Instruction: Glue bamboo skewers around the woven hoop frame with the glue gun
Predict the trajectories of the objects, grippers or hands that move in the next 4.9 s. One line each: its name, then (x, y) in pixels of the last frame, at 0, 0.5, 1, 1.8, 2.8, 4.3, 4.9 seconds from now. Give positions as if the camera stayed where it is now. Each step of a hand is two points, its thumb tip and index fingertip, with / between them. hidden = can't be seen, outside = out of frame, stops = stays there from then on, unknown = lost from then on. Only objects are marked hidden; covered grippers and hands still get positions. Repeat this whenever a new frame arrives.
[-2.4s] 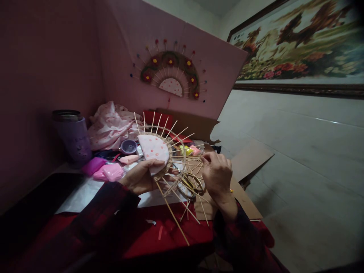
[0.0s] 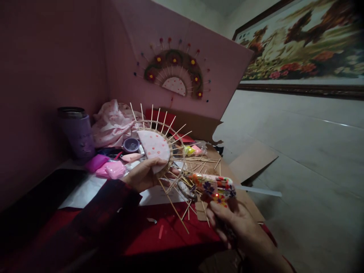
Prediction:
floral-patterned glue gun: (216, 187) (204, 188) (202, 188) (204, 188) (204, 188) (230, 167) hidden
right hand: (210, 202)/(211, 222) (197, 199)/(203, 221) (196, 198)/(202, 219) (197, 198)/(202, 218) (197, 198)/(203, 217) (226, 172)/(226, 173) (208, 169)/(203, 167)

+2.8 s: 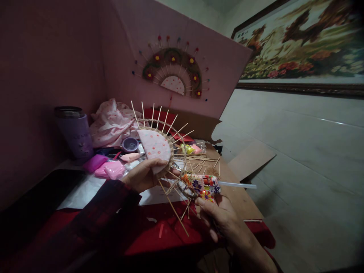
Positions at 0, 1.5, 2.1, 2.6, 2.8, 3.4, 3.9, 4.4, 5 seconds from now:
floral-patterned glue gun: (204, 187) (229, 166) hidden hidden hidden (220, 177) stops
right hand: (197, 197)/(202, 215) (225, 171)/(225, 172) (207, 168)/(202, 166) (194, 168)/(193, 172) (193, 168)/(192, 171) (191, 168)/(190, 169) (192, 187)/(184, 184) (190, 185)/(182, 182) (188, 187)/(180, 184)

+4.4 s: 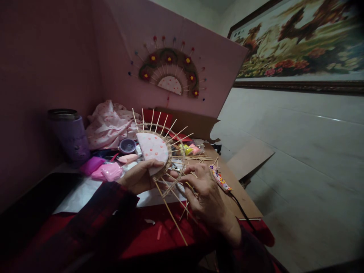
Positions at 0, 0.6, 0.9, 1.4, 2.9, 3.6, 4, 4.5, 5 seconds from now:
semicircular woven hoop frame with skewers and dotted center: (161, 152) (161, 152) (161, 152) (161, 151) (161, 152) (157, 146) (150, 144) (148, 143) (147, 143)
left hand: (163, 165)/(172, 168) (164, 165)/(173, 168) (164, 165)/(173, 168) (163, 165)/(172, 168) (164, 165)/(173, 168) (161, 162)/(171, 164) (155, 155)/(166, 154) stops
right hand: (187, 185)/(179, 183) (185, 187)/(178, 184) (185, 187)/(177, 184) (184, 187)/(175, 182) (186, 190)/(184, 190) (225, 167)/(206, 172) (203, 163)/(206, 168) (189, 153)/(186, 151) (181, 159)/(182, 163)

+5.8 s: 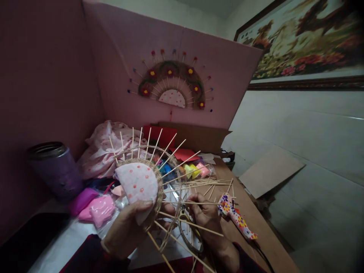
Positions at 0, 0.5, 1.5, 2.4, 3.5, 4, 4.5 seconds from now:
semicircular woven hoop frame with skewers and dotted center: (148, 184) (147, 182) (144, 182) (145, 182) (144, 177) (146, 184) (148, 187)
left hand: (153, 202)/(167, 200) (152, 201)/(165, 200) (149, 201)/(162, 201) (149, 202)/(164, 202) (147, 199)/(162, 200) (147, 204)/(161, 204) (144, 206)/(159, 206)
right hand: (187, 200)/(186, 206) (187, 198)/(186, 197) (188, 197)/(186, 196) (183, 204)/(182, 205) (179, 195)/(183, 194) (192, 190)/(196, 182) (196, 195)/(193, 200)

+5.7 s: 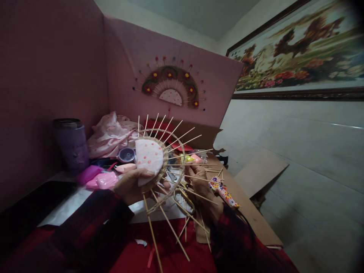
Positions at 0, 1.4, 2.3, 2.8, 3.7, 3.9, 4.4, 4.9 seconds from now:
semicircular woven hoop frame with skewers and dotted center: (156, 159) (148, 154) (153, 155) (153, 155) (152, 155) (151, 154) stops
floral-patterned glue gun: (222, 190) (222, 190) (222, 190) (222, 190) (222, 190) (222, 190) (219, 188) (227, 170)
left hand: (153, 175)/(163, 177) (150, 166)/(159, 167) (154, 170)/(164, 171) (154, 170)/(163, 171) (153, 169)/(163, 170) (152, 168)/(162, 168) stops
right hand: (183, 164)/(182, 159) (221, 155)/(211, 152) (187, 180)/(175, 169) (187, 180)/(176, 171) (192, 171)/(188, 165) (208, 157)/(211, 161) (217, 194)/(220, 189) (227, 174)/(224, 178)

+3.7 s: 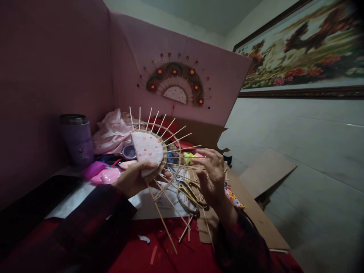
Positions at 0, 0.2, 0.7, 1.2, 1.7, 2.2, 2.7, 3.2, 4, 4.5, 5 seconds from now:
floral-patterned glue gun: (230, 194) (230, 194) (223, 188) (233, 169) (221, 177) (212, 178) (211, 177) (211, 177) (211, 175) (253, 156) (223, 187)
left hand: (157, 166)/(167, 167) (156, 165)/(166, 166) (156, 163)/(165, 163) (156, 164)/(166, 164) (156, 167)/(166, 169) (157, 169)/(166, 170) (156, 169)/(166, 170) (156, 169)/(166, 169) (156, 169)/(167, 169) (154, 166)/(165, 168) (151, 163)/(159, 166)
right hand: (196, 169)/(192, 163) (213, 156)/(216, 160) (221, 193)/(224, 189) (232, 174)/(229, 177) (219, 190)/(224, 203) (206, 189)/(211, 202) (205, 188)/(209, 199) (205, 187)/(208, 199) (207, 185)/(208, 194) (244, 163)/(243, 171) (224, 192)/(222, 183)

